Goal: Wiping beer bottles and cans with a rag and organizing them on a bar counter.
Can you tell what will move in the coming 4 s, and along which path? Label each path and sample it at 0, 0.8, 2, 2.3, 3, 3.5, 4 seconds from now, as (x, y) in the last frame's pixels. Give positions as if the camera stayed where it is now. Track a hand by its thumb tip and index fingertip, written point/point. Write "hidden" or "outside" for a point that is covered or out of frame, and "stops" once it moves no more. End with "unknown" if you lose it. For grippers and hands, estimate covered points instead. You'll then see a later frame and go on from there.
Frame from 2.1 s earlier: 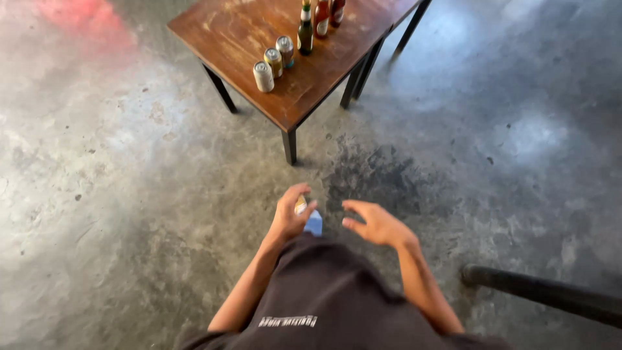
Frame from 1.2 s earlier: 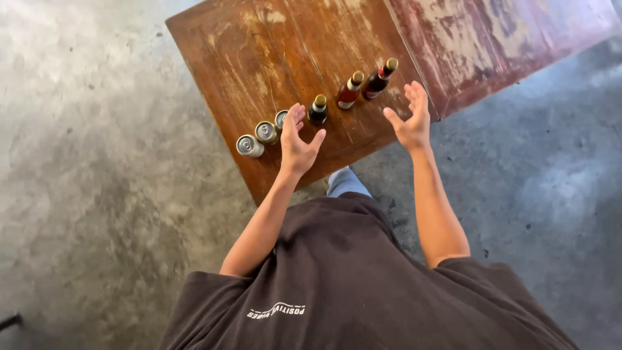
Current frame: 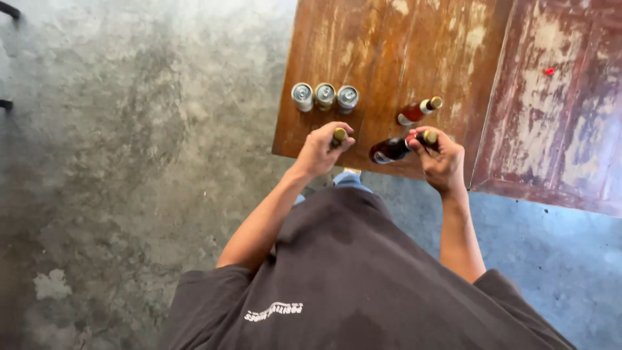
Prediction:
dark green beer bottle: (337, 138) (346, 93) (222, 166) (222, 166) hidden hidden hidden
amber beer bottle with cream label: (416, 111) (416, 111) (257, 187) (253, 301) outside outside outside
dark beer bottle with red label: (398, 148) (403, 137) (286, 150) (262, 256) outside outside outside
left hand: (353, 143)/(351, 131) (359, 97)/(356, 87) (272, 175)/(256, 168) (265, 281)/(249, 281) outside outside outside
right hand: (407, 142)/(414, 133) (398, 141)/(404, 126) (291, 163)/(276, 152) (273, 263)/(254, 264) outside outside outside

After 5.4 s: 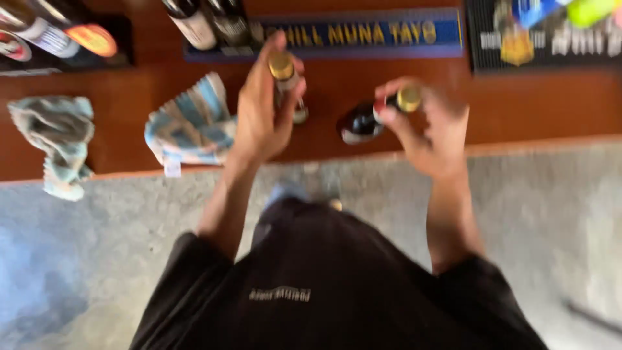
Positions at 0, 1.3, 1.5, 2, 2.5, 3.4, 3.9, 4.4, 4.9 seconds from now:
amber beer bottle with cream label: (289, 89) (338, 90) stops
dark beer bottle with red label: (373, 117) (333, 159) (282, 183) (189, 195) (229, 179) (294, 177) (306, 192) (254, 173) (181, 178)
blue and white striped rag: (192, 126) (192, 126) (192, 126) (208, 151) (206, 202) (296, 212) (325, 233) (279, 218) (244, 115)
left hand: (301, 82)/(281, 38) (346, 184)/(302, 141) (314, 194)/(262, 167) (182, 217)/(193, 185) (210, 216)/(227, 191) (262, 186)/(287, 187) (283, 224)/(315, 212) (256, 220)/(256, 188) (189, 217)/(193, 189)
right hand: (379, 111)/(387, 93) (322, 186)/(318, 150) (289, 214)/(275, 163) (230, 150)/(230, 148) (200, 208)/(225, 139) (294, 204)/(294, 176) (321, 256)/(326, 218) (283, 212)/(277, 186) (222, 130)/(246, 85)

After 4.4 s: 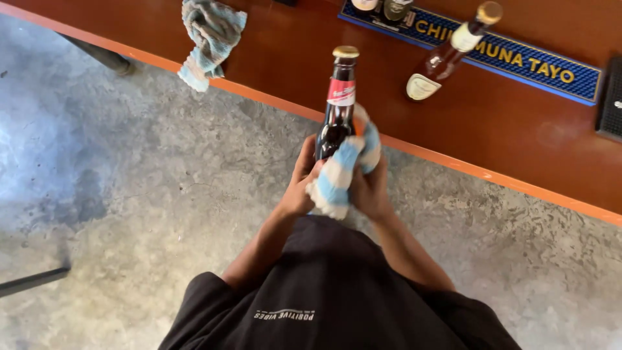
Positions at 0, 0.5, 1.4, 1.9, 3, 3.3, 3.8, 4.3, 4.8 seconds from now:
dark beer bottle with red label: (336, 119) (267, 110) (227, 108) (359, 128) (472, 193) (472, 151) (493, 137) (518, 166) (544, 140)
blue and white striped rag: (345, 165) (333, 72) (329, 75) stops
faded grey-blue rag: (209, 39) (209, 39) (272, 83) (376, 111) (518, 173) (468, 188) (479, 178) (536, 179) (601, 184)
left hand: (322, 163)/(329, 137) (261, 144)/(271, 124) (217, 134)/(230, 117) (335, 148)/(346, 129) (453, 190)/(460, 215) (435, 163)/(445, 176) (461, 143)/(460, 173) (515, 203)/(511, 176) (488, 168)/(501, 159)
right hand: (350, 162)/(354, 135) (314, 80)/(348, 48) (291, 83)/(293, 73) (361, 144)/(386, 122) (535, 142)/(493, 145) (408, 190)/(416, 175) (431, 178)/(438, 158) (495, 181)/(498, 175) (531, 176)/(564, 138)

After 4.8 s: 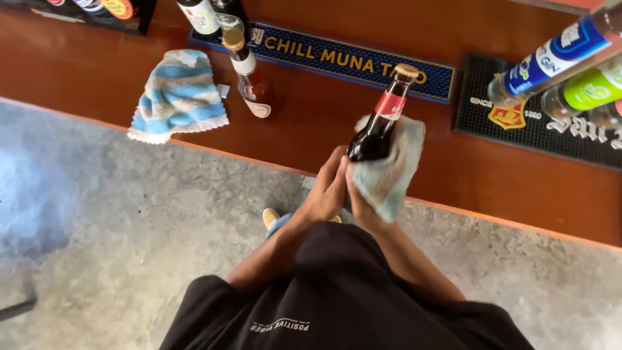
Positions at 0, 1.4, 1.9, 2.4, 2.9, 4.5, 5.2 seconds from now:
amber beer bottle with cream label: (249, 78) (217, 80) (236, 78) (239, 75) (237, 73) (273, 77) (398, 156)
dark beer bottle with red label: (375, 131) outside outside (283, 5) (278, 0) (250, 5) (250, 5)
faded grey-blue rag: (391, 167) outside outside (331, 13) (279, 20) (312, 154) (379, 192)
left hand: (347, 160)/(365, 151) (267, 120)/(225, 68) (271, 117)/(253, 80) (273, 114)/(256, 76) (272, 112)/(254, 75) (285, 137)/(296, 113) (346, 151)/(372, 172)
right hand: (345, 164)/(363, 128) (264, 1)/outside outside (324, 52)/(319, 33) (254, 23)/outside (285, 197)/(299, 169) (363, 200)/(387, 171)

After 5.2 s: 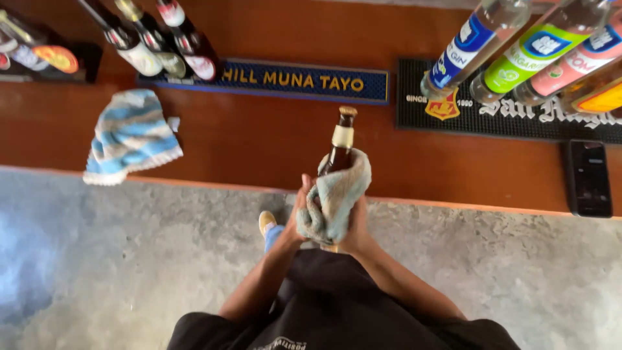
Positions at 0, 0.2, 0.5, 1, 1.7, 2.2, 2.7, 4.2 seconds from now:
amber beer bottle with cream label: (337, 160) (351, 163) (336, 224) (274, 162) (241, 145) (276, 166) (295, 175) (259, 143)
faded grey-blue rag: (335, 197) (342, 206) (356, 170) (285, 209) (253, 189) (306, 174) (293, 214) (275, 151)
left hand: (303, 166)/(331, 181) (301, 184)/(343, 181) (321, 198)/(341, 198) (251, 185)/(274, 178) (222, 181)/(225, 151) (250, 195)/(273, 185) (263, 193)/(297, 176) (258, 191)/(251, 165)
right hand: (322, 208)/(338, 176) (328, 219)/(360, 170) (370, 136)/(361, 130) (285, 215)/(286, 178) (247, 182)/(249, 150) (293, 175)/(301, 150) (268, 224)/(284, 179) (272, 151)/(276, 126)

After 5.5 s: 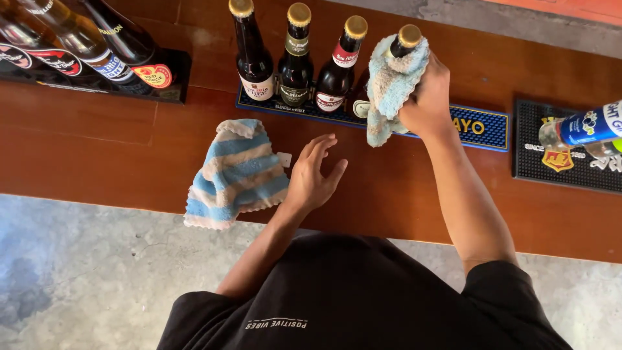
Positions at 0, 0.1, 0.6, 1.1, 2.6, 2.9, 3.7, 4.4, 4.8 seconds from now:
amber beer bottle with cream label: (384, 78) (383, 79) (374, 78) (368, 75) (427, 130) (427, 130) (427, 130) hidden hidden
blue and white striped rag: (236, 173) (236, 173) (236, 173) (236, 173) (247, 185) (267, 190) (183, 265) (146, 100) (188, 113)
faded grey-blue rag: (394, 86) (393, 86) (400, 114) (378, 124) (390, 181) (371, 187) (284, 115) (271, 103) (293, 107)
left hand: (343, 163)/(335, 142) (343, 164)/(335, 142) (338, 165)/(329, 143) (336, 163)/(328, 146) (283, 195)/(263, 185) (295, 207)/(281, 200) (176, 291)/(186, 284) (193, 112)/(167, 92) (217, 183)/(192, 165)
right hand: (389, 79)/(394, 57) (387, 80)/(394, 60) (391, 114)/(400, 97) (352, 100)/(367, 71) (381, 203)/(374, 178) (354, 212)/(343, 190) (265, 140)/(259, 112) (255, 128)/(243, 101) (264, 140)/(252, 86)

